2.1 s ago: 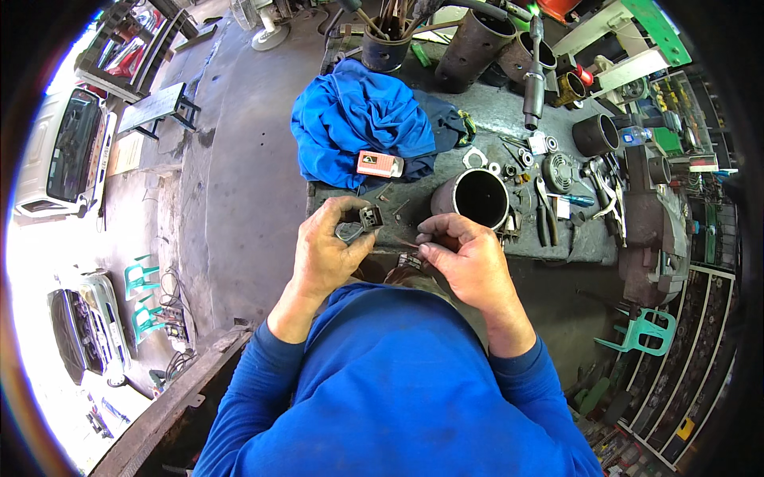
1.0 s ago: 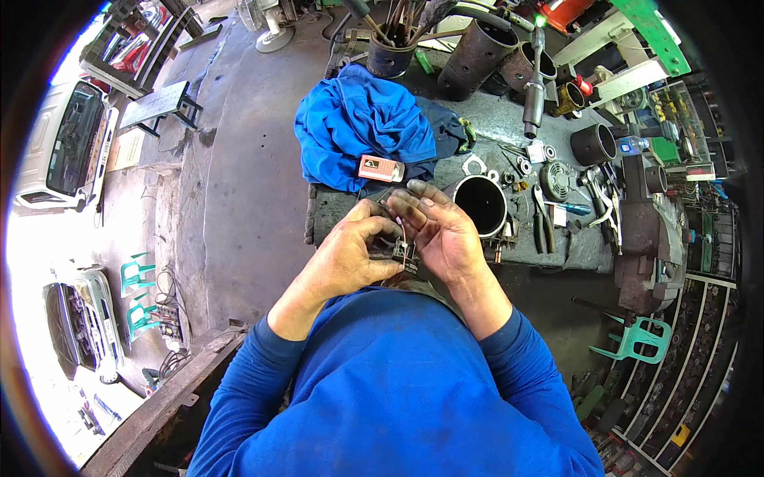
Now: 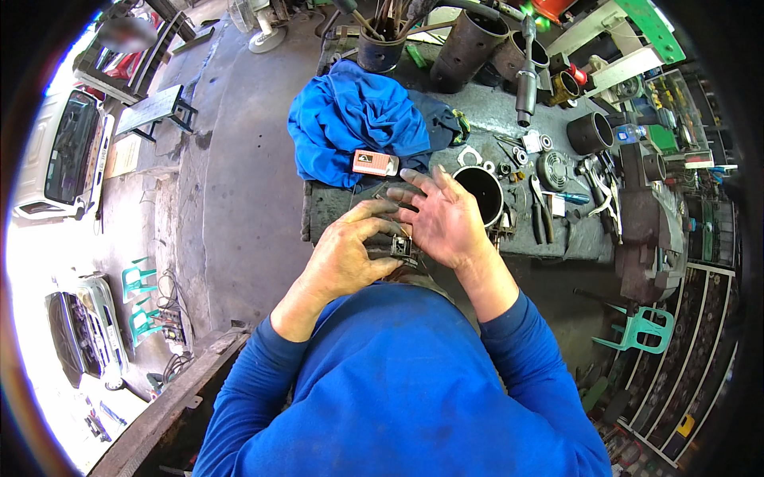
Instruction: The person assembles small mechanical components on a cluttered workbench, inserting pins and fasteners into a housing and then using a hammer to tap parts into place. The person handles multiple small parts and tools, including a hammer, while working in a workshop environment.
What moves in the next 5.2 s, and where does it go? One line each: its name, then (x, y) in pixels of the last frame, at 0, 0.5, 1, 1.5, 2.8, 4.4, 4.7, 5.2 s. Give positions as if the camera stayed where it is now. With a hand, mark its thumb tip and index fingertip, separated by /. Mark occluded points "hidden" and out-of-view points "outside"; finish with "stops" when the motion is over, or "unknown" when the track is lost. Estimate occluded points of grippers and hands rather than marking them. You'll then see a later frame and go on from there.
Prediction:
small dark brush-holder housing: (393, 246) (375, 243) (382, 261) (367, 246) (353, 221) stops
thin copper-colored pin: (409, 236) (397, 233) (397, 239) (399, 224) (394, 228) (392, 231) (390, 224) (386, 223)
left hand: (392, 263)/(398, 232) (376, 259)/(377, 229) (380, 274)/(385, 244) (377, 266)/(372, 230) (364, 234)/(357, 202) (362, 232)/(354, 206) (365, 226)/(357, 200) (365, 225)/(356, 201)
right hand: (439, 164)/(397, 171) (403, 210)/(398, 214) (406, 243)/(406, 244) (422, 246)/(419, 239) (420, 243)/(418, 224) (395, 234)/(409, 212) (391, 227)/(403, 199) (390, 228)/(399, 195)

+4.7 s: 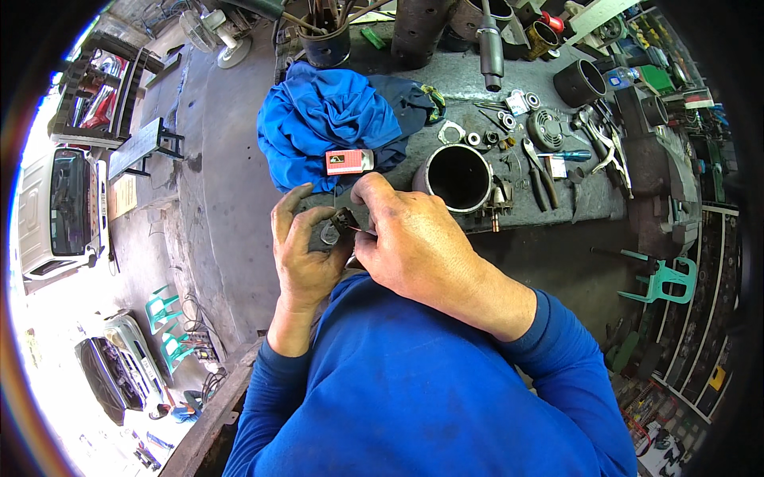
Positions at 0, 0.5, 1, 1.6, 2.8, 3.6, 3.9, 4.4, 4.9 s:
right hand: (365, 233)/(371, 202) (365, 234)/(367, 198) (366, 233)/(365, 201) (359, 234)/(353, 220) (367, 231)/(363, 192) (368, 231)/(368, 196) stops

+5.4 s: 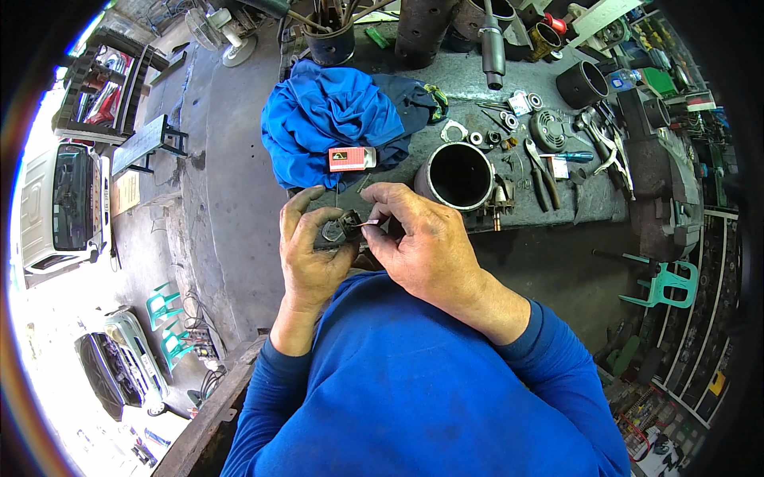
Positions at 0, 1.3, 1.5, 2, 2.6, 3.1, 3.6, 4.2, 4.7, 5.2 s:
small dark brush-holder housing: (339, 229) (349, 231) (353, 233) (357, 237) (359, 233) (367, 236) (372, 244) (373, 245) (374, 251) (379, 256)
thin copper-colored pin: (366, 223) (372, 227) (373, 228) (378, 230) (383, 234) (388, 237) (388, 241) (387, 247) (389, 254) (394, 259)
left hand: (349, 237)/(338, 213) (350, 244)/(346, 215) (351, 247)/(349, 215) (355, 249)/(351, 214) (355, 245)/(346, 211) (367, 253)/(361, 213) (371, 256)/(366, 210) (379, 260)/(363, 210) (377, 262)/(365, 216) (381, 271)/(371, 222)
right hand: (367, 230)/(369, 196) (378, 239)/(381, 228) (380, 239)/(388, 232) (378, 242)/(385, 232) (389, 243)/(385, 224) (398, 243)/(396, 232) (400, 251)/(398, 242) (391, 252)/(394, 241) (396, 262)/(398, 251) (404, 267)/(403, 258)

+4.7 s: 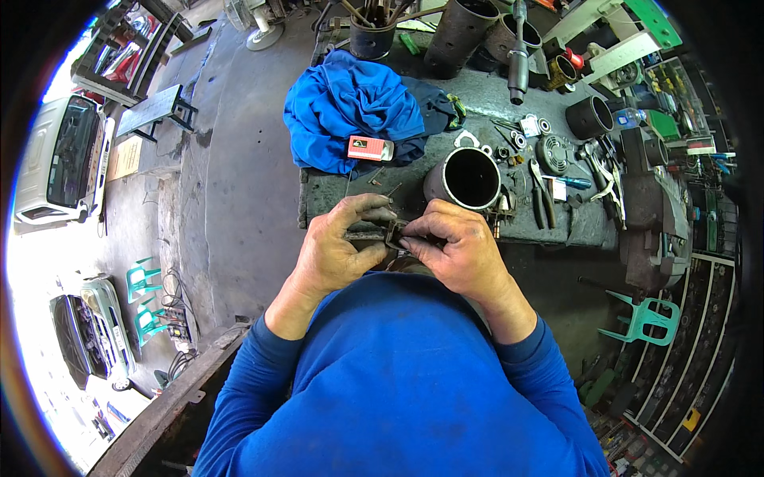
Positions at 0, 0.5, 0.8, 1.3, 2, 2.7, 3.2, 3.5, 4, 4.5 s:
small dark brush-holder housing: (383, 234) (388, 240) (389, 235) (391, 228) (387, 220) (387, 212) stops
thin copper-colored pin: (400, 236) (404, 243) (408, 242) (409, 234) (404, 222) (401, 215) (397, 213) (395, 209) hidden hidden
left hand: (384, 246)/(381, 198) (386, 256)/(386, 206) (385, 249)/(379, 207) (386, 240)/(387, 214) (384, 232)/(382, 206) (384, 224)/(383, 200) (380, 223)/(377, 201) stops
right hand: (405, 245)/(410, 235) (412, 252)/(413, 242) (417, 249)/(416, 240) (417, 243)/(422, 232) (409, 229)/(413, 226) (409, 221)/(419, 223) (404, 220)/(414, 220) stops

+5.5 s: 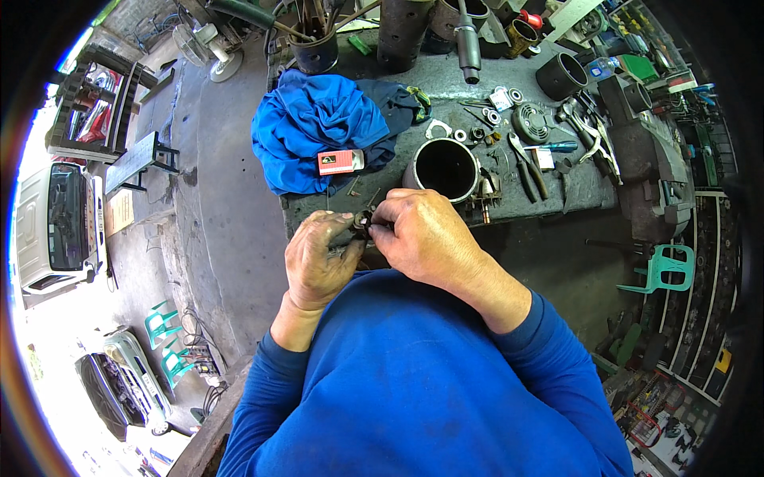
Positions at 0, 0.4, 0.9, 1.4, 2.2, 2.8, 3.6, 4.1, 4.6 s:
small dark brush-holder housing: (357, 227) (355, 226) (356, 226) (352, 223) (327, 199) (337, 189) (341, 188) (339, 190) (368, 206)
thin copper-colored pin: hidden hidden hidden hidden (343, 225) (344, 210) (350, 208) (353, 206) hidden
left hand: (356, 235)/(345, 221) (354, 236)/(343, 220) (356, 237)/(342, 219) (352, 232)/(340, 210) (333, 200)/(324, 186) (321, 182)/(327, 175) (326, 185)/(329, 175) (340, 193)/(332, 178) (376, 226)/(330, 183)
right hand: (375, 232)/(382, 225) (375, 231)/(381, 224) (375, 229)/(385, 225) (379, 228)/(378, 220) (378, 203)/(371, 190) (354, 221)/(355, 227) (347, 214)/(345, 218) (347, 207)/(339, 213) (365, 218)/(349, 208)

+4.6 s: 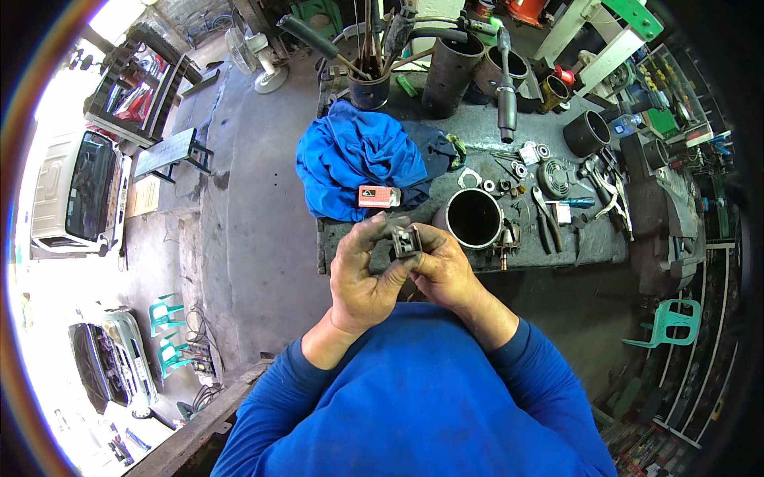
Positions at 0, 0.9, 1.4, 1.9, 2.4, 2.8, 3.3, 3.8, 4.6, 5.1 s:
small dark brush-holder housing: (405, 242) (394, 258) (397, 257) (395, 256) (383, 250) (374, 247) (370, 246) (377, 250) (405, 238) (390, 241)
thin copper-colored pin: hidden hidden hidden hidden hidden (390, 253) (393, 249) (399, 250) (403, 245) (406, 242)
left hand: (409, 261)/(376, 218) (403, 267)/(394, 239) (405, 264)/(397, 239) (396, 261)/(393, 241) (383, 256)/(393, 237) (364, 240)/(376, 230) (358, 237)/(376, 226) (364, 246)/(382, 227) (409, 255)/(391, 223) (389, 243)/(385, 220)
right hand: (400, 253)/(386, 241) (405, 254)/(399, 250) (402, 245)/(394, 242) (396, 249)/(390, 244) (399, 255)/(394, 247) (395, 259)/(390, 252) (401, 255)/(399, 250) (408, 254)/(406, 249) stops

